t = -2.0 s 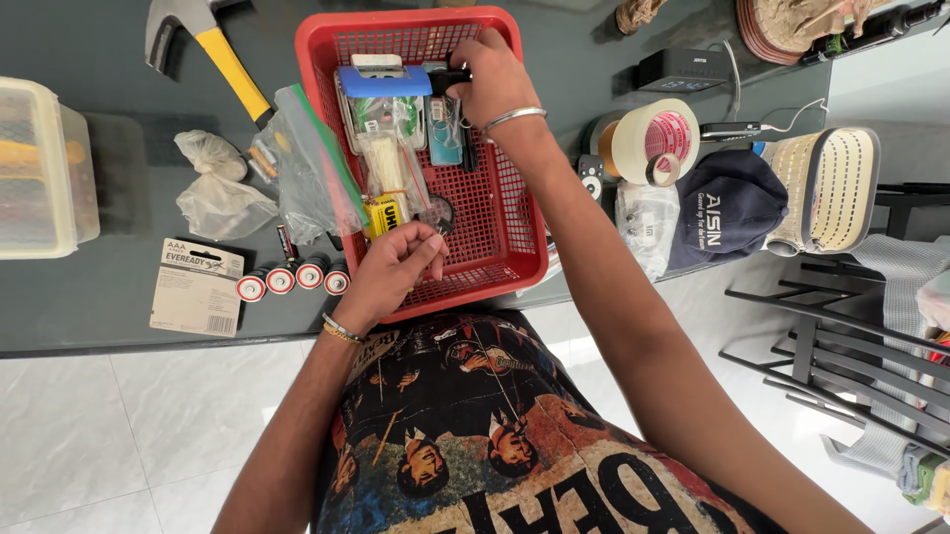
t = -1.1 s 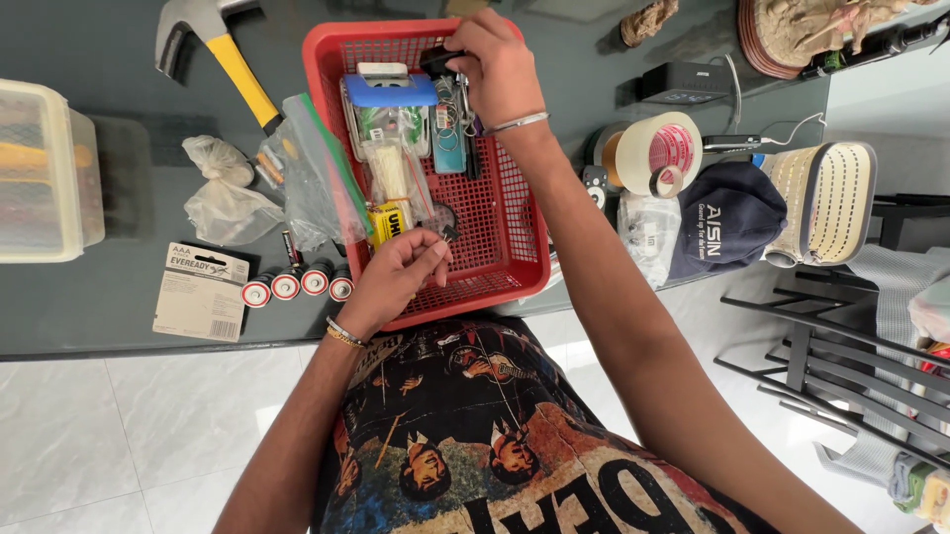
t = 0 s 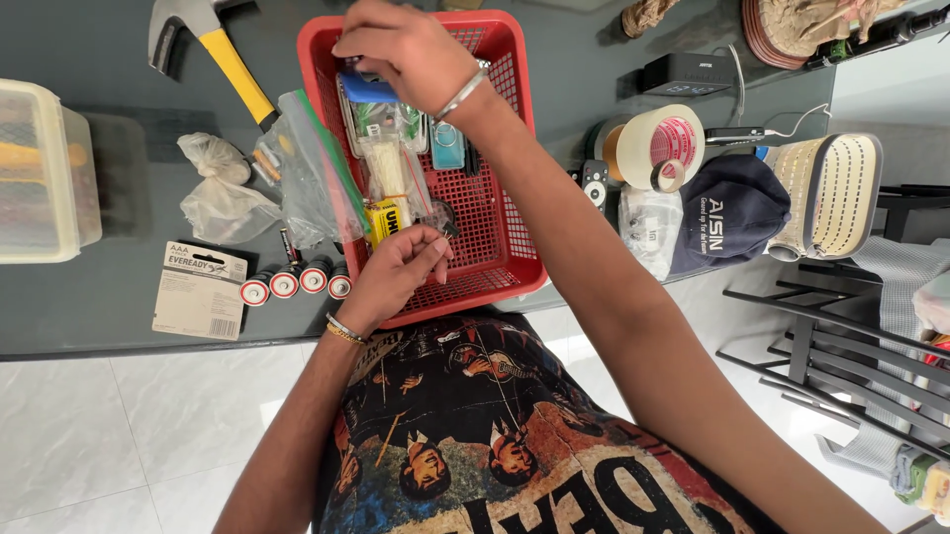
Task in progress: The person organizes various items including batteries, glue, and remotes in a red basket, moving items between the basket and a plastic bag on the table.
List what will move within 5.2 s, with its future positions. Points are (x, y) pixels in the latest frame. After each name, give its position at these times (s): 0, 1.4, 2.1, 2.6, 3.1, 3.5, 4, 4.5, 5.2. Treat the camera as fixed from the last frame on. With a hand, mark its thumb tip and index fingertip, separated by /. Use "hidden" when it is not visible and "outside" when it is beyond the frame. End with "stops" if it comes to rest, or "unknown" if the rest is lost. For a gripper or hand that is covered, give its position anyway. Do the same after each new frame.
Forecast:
black binder clip: (353, 67) (332, 84) (330, 85) (331, 93) (335, 99) (348, 69) (355, 65) (349, 75) (358, 66)
left hand: (443, 244)/(449, 256) (442, 242)/(447, 254) (443, 243)/(448, 255) (445, 240)/(448, 254) (445, 242)/(449, 254) (444, 242)/(449, 253) (445, 240)/(450, 253) (439, 235)/(445, 245) (440, 211)/(433, 196)
right hand: (365, 67)/(344, 48) (352, 119)/(329, 64) (340, 104)/(328, 69) (354, 88)/(350, 82) (345, 83)/(345, 79) (367, 46)/(370, 38) (392, 65)/(380, 50) (364, 77)/(337, 37) (467, 132)/(469, 120)

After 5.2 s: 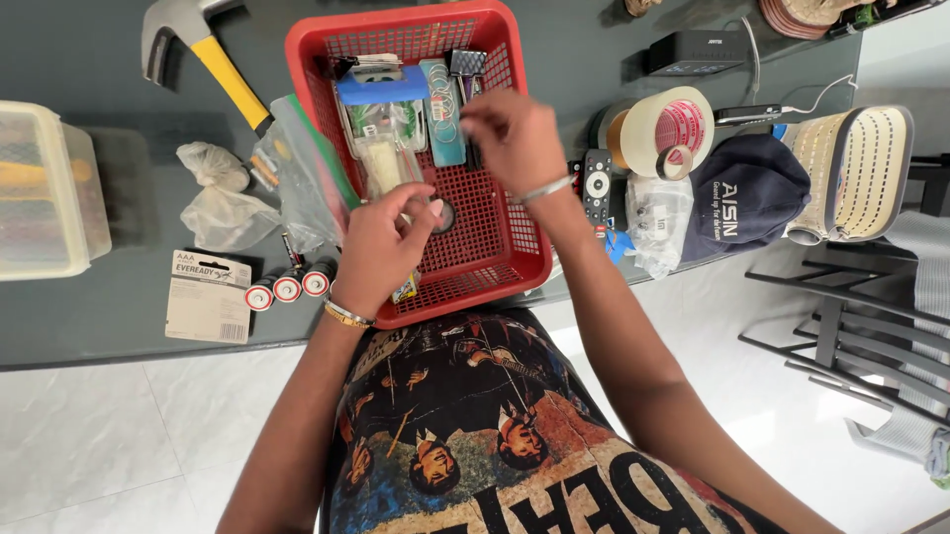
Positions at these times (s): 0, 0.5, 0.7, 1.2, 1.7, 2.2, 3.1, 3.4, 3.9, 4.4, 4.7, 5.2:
black remote with white ring: (597, 190) (597, 190) (597, 190) (597, 190) (597, 190) (597, 190) (597, 190) (510, 197) (563, 188) (470, 211) (457, 169) (460, 150)
remote with colorful buttons: (576, 178) (576, 178) (576, 178) (576, 178) (576, 178) (576, 178) (576, 178) (494, 202) (543, 202) (445, 206) (423, 200) (410, 187)
left hand: (439, 208)/(433, 192) (431, 224)/(430, 215) (428, 222)/(428, 216) (423, 222)/(427, 221) (414, 220)/(517, 206) (398, 317)/(470, 238) (475, 292)/(458, 262) (475, 291)/(460, 260) (480, 274)/(472, 252) (433, 182)/(466, 175) (429, 173)/(441, 182) (441, 180)/(440, 185)
right hand: (464, 126)/(466, 113) (432, 43)/(433, 29) (430, 53)/(421, 40) (520, 97)/(511, 84) (424, 380)/(389, 328) (469, 318)/(462, 262) (469, 233)/(543, 165) (471, 220)/(537, 143) (527, 212)/(588, 156) (444, 249)/(492, 155) (451, 204)/(467, 146) (448, 182)/(471, 126)

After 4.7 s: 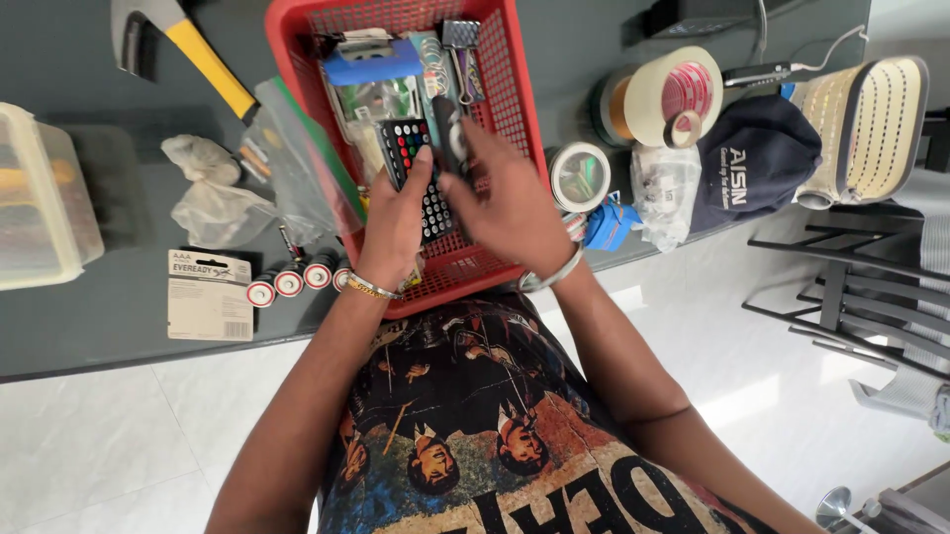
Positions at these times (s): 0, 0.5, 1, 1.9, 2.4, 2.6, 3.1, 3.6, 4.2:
large patterned binder clip: (460, 34) (460, 34) (460, 34) (428, 26) outside outside (381, 16) (379, 27) (377, 31)
black remote with white ring: (451, 145) (454, 125) (417, 202) (394, 209) (396, 211) (394, 210) (397, 211) (401, 209) (400, 180)
remote with colorful buttons: (417, 181) (401, 166) (371, 185) (339, 193) (335, 195) (332, 191) (334, 190) (340, 189) (336, 167)
left hand: (424, 152)/(437, 161) (436, 159)/(435, 164) (410, 184)/(415, 174) (397, 195)/(400, 184) (398, 197)/(401, 186) (395, 194)/(396, 181) (395, 196)/(394, 183) (398, 195)/(399, 186) (391, 168)/(371, 146)
right hand: (447, 184)/(461, 121) (443, 160)/(465, 99) (443, 85)/(473, 78) (456, 70)/outside (415, 4)/outside (397, 20)/outside (393, 39)/outside (391, 24)/(382, 1) (437, 169)/(434, 146)

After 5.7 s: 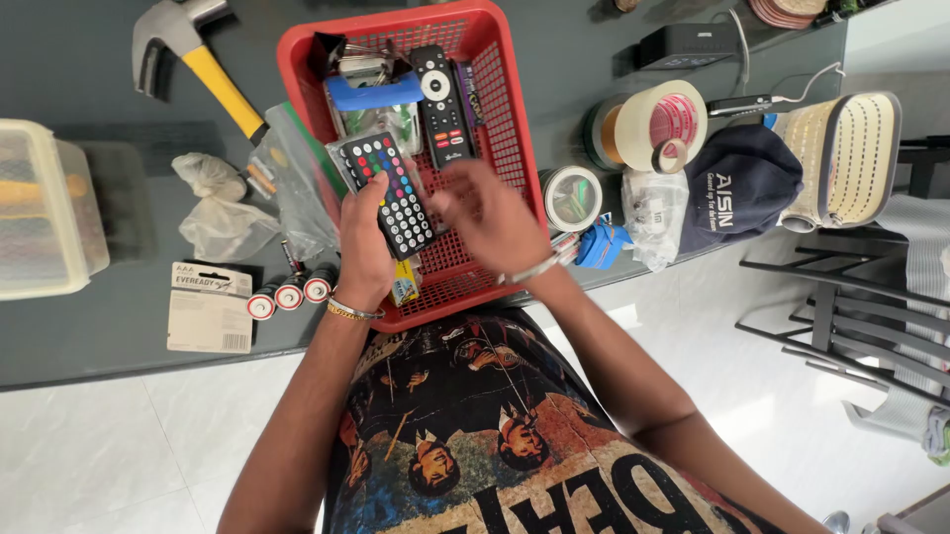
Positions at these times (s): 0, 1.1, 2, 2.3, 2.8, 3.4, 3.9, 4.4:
black remote with white ring: (441, 107) (441, 106) (444, 139) stops
remote with colorful buttons: (390, 194) (473, 102) (486, 121) (454, 114) stops
left hand: (379, 176)/(406, 168) (489, 118)/(458, 119) (478, 186)/(471, 137) (450, 267)/(450, 263) (449, 317)/(520, 293) (380, 390)/(414, 317) (339, 360)/(355, 328) (336, 276)/(347, 259)
right hand: (445, 199)/(453, 175) (494, 150)/(478, 143) (491, 200)/(486, 165) (483, 278)/(476, 274) (473, 460)/(440, 388) (422, 401)/(397, 321) (400, 323)/(400, 272) (436, 152)/(440, 121)

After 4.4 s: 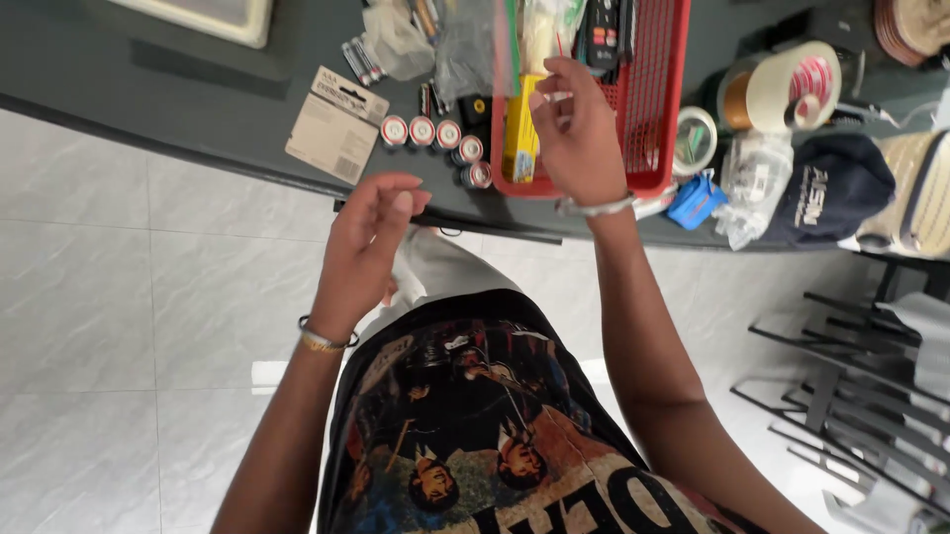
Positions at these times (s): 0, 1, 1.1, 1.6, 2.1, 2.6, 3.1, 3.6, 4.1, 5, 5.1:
clear zip bag with green seal: (475, 49) (479, 98) (480, 108) (462, 116) (377, 246) (357, 247) (376, 252) (369, 243) (369, 229) (437, 234) (438, 233)
small knotted plastic bags: (396, 40) (376, 89) (364, 78) (412, 62) stops
left hand: (403, 203)/(413, 190) (350, 75)/(349, 65) (334, 61)/(337, 50) (436, 149)/(415, 156) (391, 236)/(357, 263) (384, 245)/(365, 266) (381, 236)/(380, 259) (378, 219)/(371, 228) (308, 233)/(282, 260) (415, 217)/(384, 237) (416, 216)/(387, 234)
right hand: (535, 99)/(548, 67) (507, 102)/(516, 85) (512, 104)/(514, 101) (477, 146)/(489, 148) (382, 264)/(389, 255) (379, 280)/(387, 254) (373, 272)/(414, 251) (389, 226)/(401, 236) (435, 214)/(448, 215) (545, 168)/(551, 155) (525, 162)/(527, 148)

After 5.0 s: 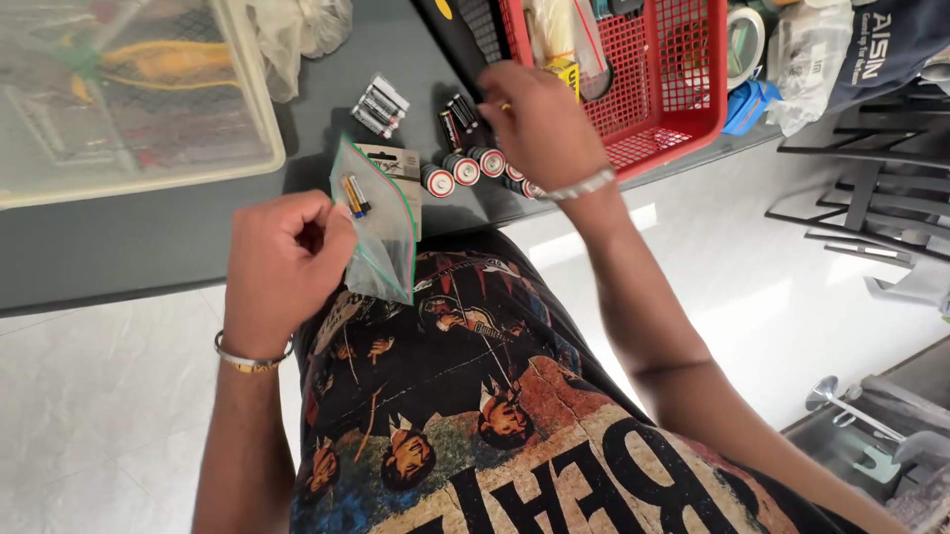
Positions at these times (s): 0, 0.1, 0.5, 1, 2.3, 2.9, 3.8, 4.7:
clear zip bag with green seal: (374, 223) (376, 221) (377, 222) (376, 224) (368, 214) (371, 211) (368, 197) (356, 212)
small black battery: (465, 111) (465, 111) (433, 137) (372, 186) hidden hidden hidden hidden
small black and gold battery: (450, 128) (450, 128) (450, 128) hidden hidden hidden hidden (359, 183)
right hand: (487, 106)/(489, 89) (467, 104)/(464, 87) (470, 116)/(466, 104) (377, 194)/(379, 175) (452, 141)/(470, 113) (430, 138)/(440, 98) (430, 92)/(431, 87) (368, 197)/(368, 171)

